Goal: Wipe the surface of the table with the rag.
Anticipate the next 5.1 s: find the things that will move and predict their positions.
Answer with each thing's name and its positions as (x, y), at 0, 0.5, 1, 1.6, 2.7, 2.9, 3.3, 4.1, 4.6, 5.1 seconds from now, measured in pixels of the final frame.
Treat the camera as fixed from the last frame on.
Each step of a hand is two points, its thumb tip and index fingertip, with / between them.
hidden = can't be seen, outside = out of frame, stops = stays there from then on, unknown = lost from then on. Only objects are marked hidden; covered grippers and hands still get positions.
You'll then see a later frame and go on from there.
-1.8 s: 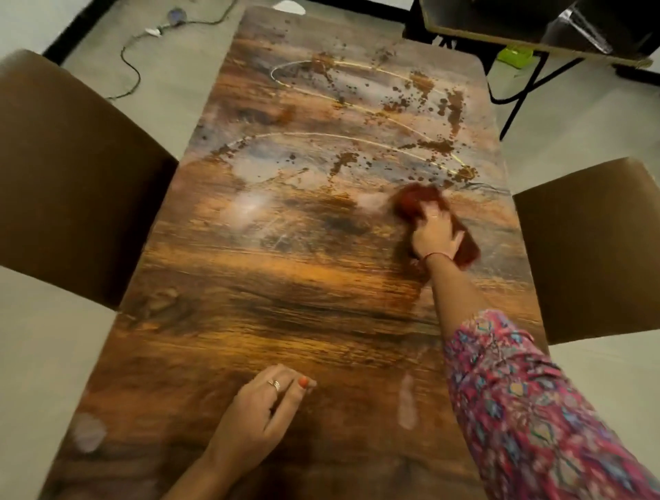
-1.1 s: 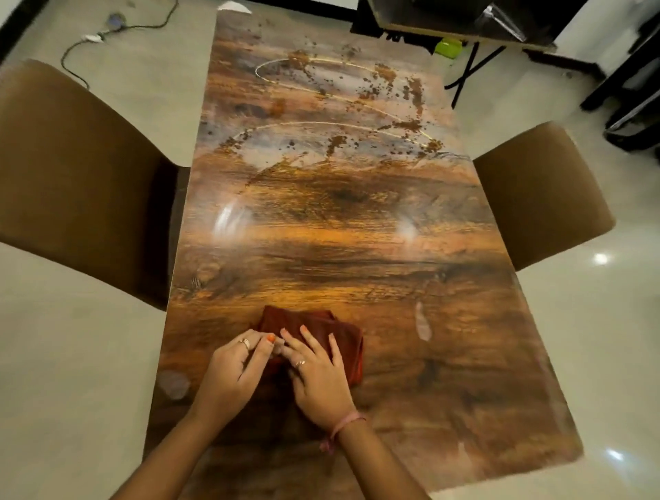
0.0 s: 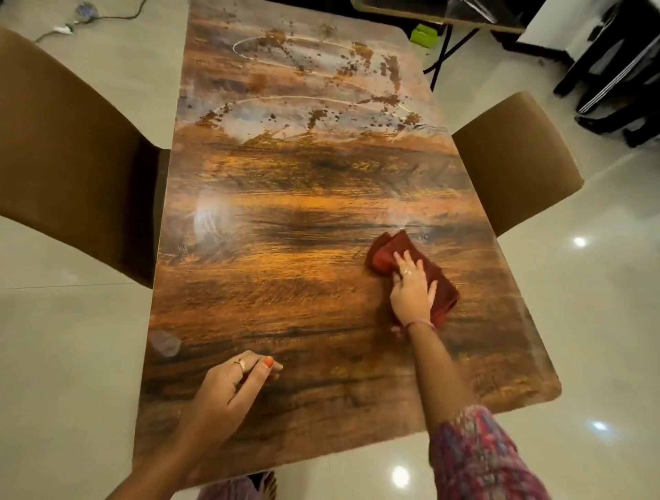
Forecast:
dark red folded rag: (412, 277) (417, 281) (466, 367) (188, 375) (184, 198) (192, 142) (196, 104) (208, 159) (190, 88) (227, 84)
left hand: (269, 359)/(284, 366) (278, 344)/(293, 356) (270, 397)/(288, 405) (59, 350)/(90, 355) outside/(22, 157) (11, 87)/(34, 110) (63, 76)/(73, 86) (59, 23)/(62, 26) (106, 34)/(110, 38) (124, 39)/(128, 40)
right hand: (398, 277)/(394, 253) (397, 283)/(401, 257) (447, 362)/(451, 335) (149, 401)/(146, 358) (167, 205)/(166, 180) (172, 146)/(174, 127) (178, 102)/(183, 87) (204, 147)/(228, 146) (172, 89)/(184, 75) (213, 80)/(230, 73)

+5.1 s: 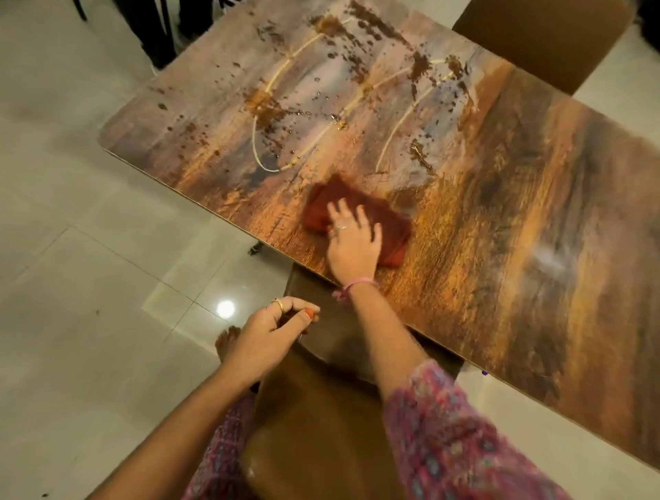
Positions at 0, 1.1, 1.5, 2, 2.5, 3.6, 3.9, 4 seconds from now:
dark red folded rag: (357, 221) (356, 164) (282, 203) (437, 160) (364, 160) (481, 91) (386, 118) (412, 88)
left hand: (307, 311)/(320, 308) (229, 201)/(236, 202) (233, 197)/(237, 204) (287, 189)/(290, 196) (337, 192)/(312, 205) (369, 165)/(349, 161) (370, 161)/(353, 152) (371, 159)/(351, 157)
right hand: (338, 231)/(335, 205) (337, 158)/(348, 141) (254, 217)/(259, 185) (418, 154)/(431, 139) (341, 170)/(339, 149) (464, 85)/(472, 74) (371, 129)/(364, 111) (397, 97)/(394, 82)

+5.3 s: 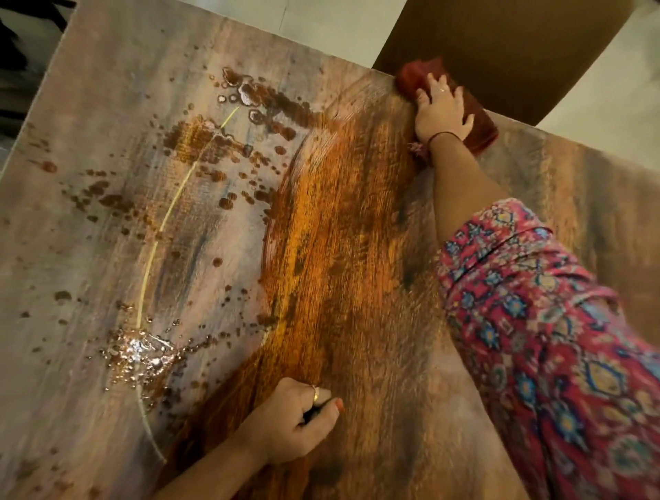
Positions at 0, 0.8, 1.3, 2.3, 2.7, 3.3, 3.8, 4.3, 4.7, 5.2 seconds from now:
dark red folded rag: (447, 105) (367, 77) (289, 255) (299, 190) (219, 463) (207, 334) outside outside outside outside
left hand: (341, 395)/(313, 425) (336, 386)/(312, 420) (338, 386)/(318, 419) (263, 451)/(240, 476) (129, 485)/outside outside outside outside outside outside
right hand: (421, 90)/(426, 74) (338, 64)/(341, 47) (278, 283)/(253, 257) (276, 210)/(262, 181) outside/(159, 475) (172, 338)/(174, 302) (182, 490)/(199, 448) outside outside outside

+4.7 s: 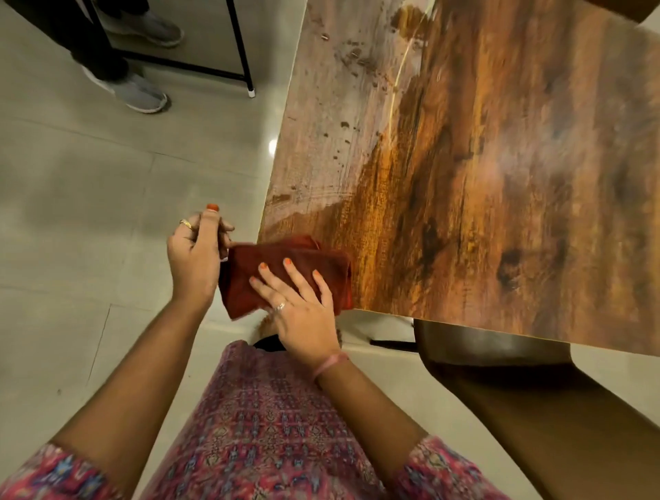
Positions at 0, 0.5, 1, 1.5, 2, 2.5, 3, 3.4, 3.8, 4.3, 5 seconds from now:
dark red folded rag: (288, 276) (323, 136) (320, 164) (345, 233) (368, 78) (336, 174) (337, 23) (324, 142) (367, 15) (388, 129) (373, 58)
left hand: (211, 206)/(231, 227) (218, 196)/(237, 217) (210, 171)/(229, 192) (264, 164)/(280, 187) (258, 115)/(276, 134) (249, 108)/(267, 119) (249, 75)/(266, 81) (233, 61)/(252, 66) (306, 36)/(314, 48) (329, 46)/(331, 66) (333, 50)/(331, 59)
right hand: (270, 302)/(256, 278) (297, 145)/(296, 116) (297, 177)/(294, 146) (316, 251)/(321, 225) (340, 70)/(345, 44) (304, 193)/(302, 158) (305, 14)/outside (296, 157)/(297, 122) (341, 7)/outside (363, 137)/(365, 108) (351, 75)/(345, 43)

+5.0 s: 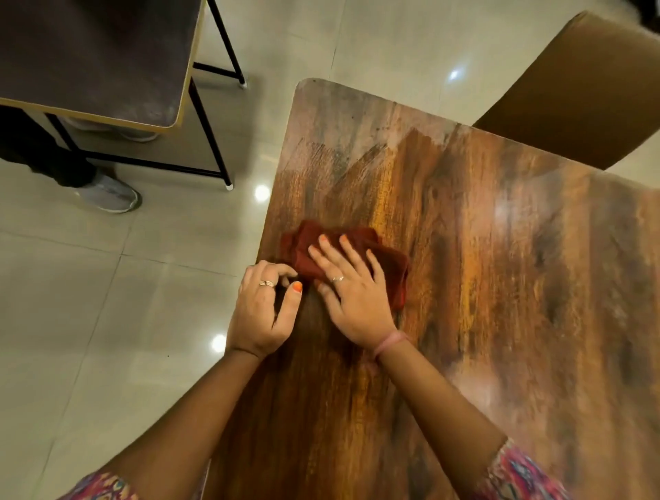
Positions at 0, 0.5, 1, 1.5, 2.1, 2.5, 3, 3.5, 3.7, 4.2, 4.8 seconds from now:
dark red folded rag: (345, 263) (437, 126) (317, 236) (338, 92) (349, 145) (338, 103) (340, 128) (477, 147) (427, 180) (475, 144) (345, 189)
right hand: (320, 282)/(313, 246) (415, 118)/(427, 99) (298, 259)/(281, 233) (308, 84)/(315, 66) (323, 152)/(324, 122) (305, 104)/(307, 80) (318, 137)/(315, 107) (457, 131)/(473, 118) (401, 178)/(406, 151) (460, 133)/(471, 116) (321, 196)/(316, 167)

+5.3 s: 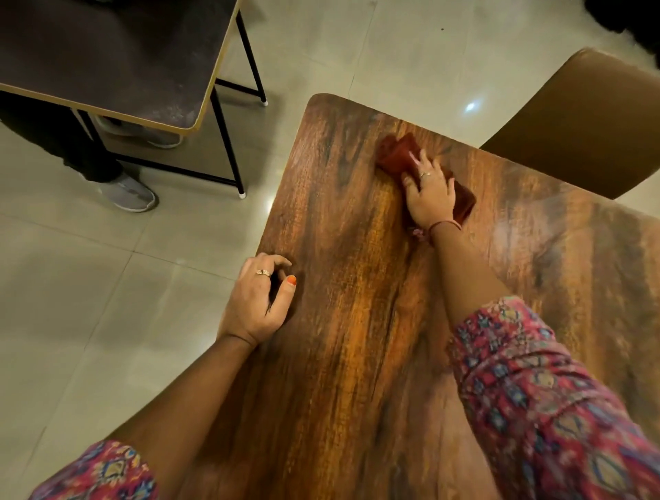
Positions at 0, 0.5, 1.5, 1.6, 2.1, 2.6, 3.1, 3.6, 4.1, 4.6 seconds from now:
dark red folded rag: (426, 179) (352, 443) outside outside (239, 460) (305, 189) (280, 266) (386, 108) (318, 221) (378, 433)
left hand: (290, 275)/(290, 266) (285, 274)/(289, 265) (189, 351)/(197, 346) (196, 348)/(206, 345) (180, 346)/(197, 352) (221, 278)/(234, 281) (244, 266)/(256, 266) (261, 249)/(262, 244) (258, 245)/(253, 230) (291, 360)/(308, 359)
right hand: (406, 177)/(409, 154) (321, 491)/(317, 439) outside outside outside/(197, 447) (283, 185)/(284, 159) (262, 272)/(260, 236) (368, 97)/(381, 101) (296, 237)/(294, 204) (351, 470)/(343, 419)

